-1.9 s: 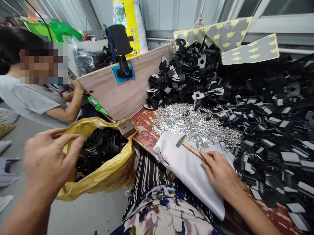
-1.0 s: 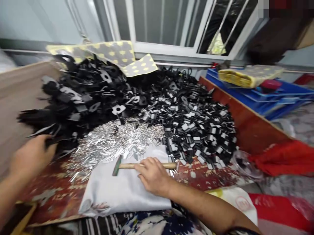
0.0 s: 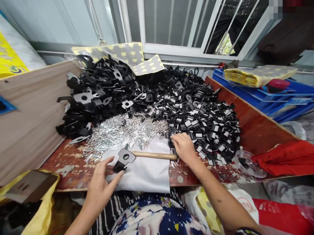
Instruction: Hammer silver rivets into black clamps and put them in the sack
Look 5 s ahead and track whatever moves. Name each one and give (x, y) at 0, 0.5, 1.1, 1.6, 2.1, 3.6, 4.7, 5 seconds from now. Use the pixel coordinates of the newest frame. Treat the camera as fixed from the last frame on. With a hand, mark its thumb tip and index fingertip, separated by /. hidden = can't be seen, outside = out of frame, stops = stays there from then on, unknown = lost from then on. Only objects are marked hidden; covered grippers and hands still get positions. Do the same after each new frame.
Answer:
black clamp body with round hole: (124, 160) (125, 160) (125, 168) (121, 175) (120, 171) (127, 159) (119, 162) (117, 161)
small black clamp jaw: (171, 143) (175, 141) (129, 163) (123, 173) (119, 175) (125, 168) (112, 172) (112, 173)
silver rivet pin: hidden hidden hidden hidden hidden hidden (153, 145) (116, 164)
left hand: (121, 171)/(114, 159) (123, 170)/(123, 173) (127, 168)/(132, 168) (121, 174)/(124, 179) (119, 178)/(121, 181) (134, 166)/(135, 172) (108, 165)/(115, 168) (111, 162)/(116, 167)
right hand: (171, 141)/(167, 140) (179, 141)/(175, 141) (132, 160)/(124, 162) (133, 168)/(121, 167) (160, 131)/(157, 134) (140, 165)/(123, 159) (157, 143)/(152, 146) (126, 164)/(116, 166)

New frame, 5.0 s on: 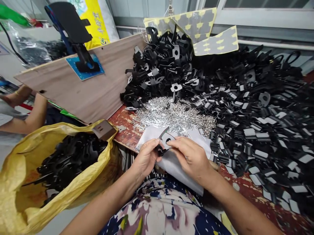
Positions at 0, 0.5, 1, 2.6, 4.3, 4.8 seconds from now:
wooden-handled hammer: (187, 149) (187, 149) (187, 149) (176, 152) (180, 144) (182, 144)
black clamp body with round hole: (165, 142) (162, 142) (156, 151) (133, 160) hidden hidden
small black clamp jaw: (159, 150) (157, 150) (152, 154) (131, 154) hidden hidden
silver rivet pin: (166, 145) (158, 148) hidden hidden hidden hidden
left hand: (160, 140)/(161, 146) (160, 143)/(157, 149) (155, 159)/(151, 154) (120, 152)/(127, 148) (155, 146)/(151, 137) (157, 148)/(148, 153)
right hand: (175, 149)/(167, 147) (160, 153)/(157, 160) (159, 161)/(156, 168) (178, 156)/(173, 147) (179, 145)/(176, 140) (249, 151)/(252, 147)

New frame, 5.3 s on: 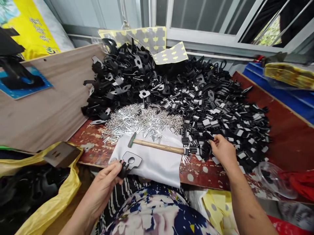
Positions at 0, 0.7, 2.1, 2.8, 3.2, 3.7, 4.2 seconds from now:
black clamp body with round hole: (130, 162) (124, 165) (139, 161) (134, 153) (144, 160) (136, 153) (131, 150)
small black clamp jaw: (209, 136) (157, 156) (143, 159) (138, 161) (148, 170) (131, 161) (131, 160)
silver rivet pin: hidden hidden hidden hidden hidden (166, 133) (130, 157)
left hand: (124, 165)/(125, 168) (117, 168)/(121, 165) (141, 160)/(142, 164) (142, 164)/(138, 167) (147, 172)/(142, 181) (130, 156)/(129, 161) (127, 149)/(131, 156)
right hand: (210, 140)/(213, 142) (171, 145)/(166, 143) (148, 163)/(138, 157) (152, 150)/(152, 152) (152, 169)/(152, 164) (171, 135)/(166, 137) (135, 153)/(135, 156)

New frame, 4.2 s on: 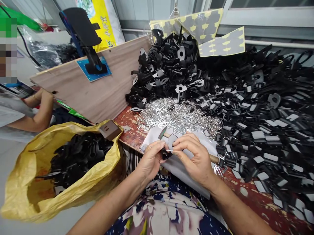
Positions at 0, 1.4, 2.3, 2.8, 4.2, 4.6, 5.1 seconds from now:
wooden-handled hammer: (189, 147) (189, 147) (189, 161) (183, 148) (189, 149) stops
black clamp body with round hole: (169, 145) (158, 164) (156, 162) (77, 159) hidden hidden hidden
black clamp body with round hole: hidden hidden hidden hidden (158, 136) (158, 151) (157, 155)
small black clamp jaw: (166, 153) (152, 160) (155, 154) (61, 161) hidden hidden hidden
small black clamp jaw: hidden hidden hidden hidden hidden (265, 137) (255, 137)
left hand: (166, 142)/(167, 149) (152, 163)/(151, 155) (151, 151)/(156, 157) (73, 153)/(72, 144) (151, 136)/(155, 133) (151, 147)/(152, 147) (153, 151)/(154, 150)
right hand: (174, 149)/(175, 152) (175, 157)/(170, 154) (196, 172)/(187, 157) (185, 154)/(181, 145) (257, 138)/(249, 132) (266, 143)/(259, 137) (261, 146)/(260, 135)

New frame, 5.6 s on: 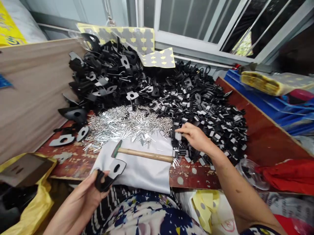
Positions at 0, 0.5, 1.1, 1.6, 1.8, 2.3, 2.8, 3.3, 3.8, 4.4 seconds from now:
black clamp body with round hole: (112, 174) (108, 178) (120, 155) (140, 151) (136, 152) (123, 153) (119, 157) (111, 167) (134, 162) (124, 161)
small black clamp jaw: (178, 136) (165, 147) (159, 145) (151, 157) (149, 157) (151, 184) hidden hidden hidden hidden
small black clamp jaw: hidden hidden (165, 137) (156, 148) (153, 148) (167, 148) (179, 137) (191, 127) (136, 163) (123, 164)
left hand: (104, 175)/(102, 173) (97, 178)/(99, 175) (126, 162)/(124, 155) (150, 162)/(139, 165) (146, 163)/(134, 168) (137, 164)/(125, 165) (112, 161)/(115, 157) (105, 175)/(109, 173) (136, 165)/(138, 165) (123, 166)/(126, 167)
right hand: (182, 134)/(173, 133) (170, 140)/(171, 140) (163, 139)/(167, 137) (152, 150)/(158, 151) (151, 149)/(157, 150) (165, 149)/(166, 146) (158, 195)/(149, 203) (186, 128)/(184, 126) (143, 157)/(131, 157) (140, 153)/(133, 151)

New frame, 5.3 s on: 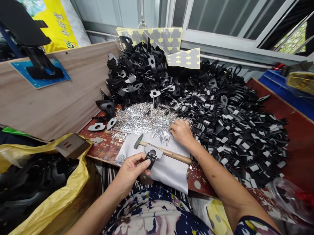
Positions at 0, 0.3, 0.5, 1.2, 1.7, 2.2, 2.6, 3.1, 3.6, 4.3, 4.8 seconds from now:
wooden-handled hammer: (163, 151) (163, 151) (163, 151) (163, 151) (163, 151) (163, 151) (163, 151) (163, 151) (162, 149) (168, 158) (164, 151)
black clamp body with round hole: (153, 155) (147, 150) (160, 166) (151, 154) (143, 155) (147, 152) (147, 153) (144, 157) (123, 177) (134, 173) (118, 179)
small black clamp jaw: (151, 159) (149, 159) (160, 175) (144, 160) (140, 163) (144, 161) (143, 162) (140, 167) (118, 171) (131, 164) (115, 170)
silver rivet pin: hidden hidden hidden (177, 140) (142, 159) (145, 157) (144, 158) (142, 162) hidden hidden hidden
left hand: (152, 161)/(150, 164) (155, 163)/(152, 164) (162, 179)/(159, 183) (142, 159)/(141, 164) (140, 150)/(143, 156) (140, 151)/(144, 155) (140, 151)/(145, 155) (141, 156)/(141, 164) (115, 167)/(121, 166) (127, 160)/(135, 164) (110, 166)/(118, 164)
right hand: (172, 129)/(170, 131) (167, 150)/(168, 152) (163, 190)/(163, 175) (181, 144)/(177, 147) (147, 157)/(146, 160) (150, 156)/(148, 162) (152, 155)/(151, 160) (149, 162)/(148, 169) (164, 151)/(168, 152) (171, 169)/(163, 156) (168, 156)/(163, 150)

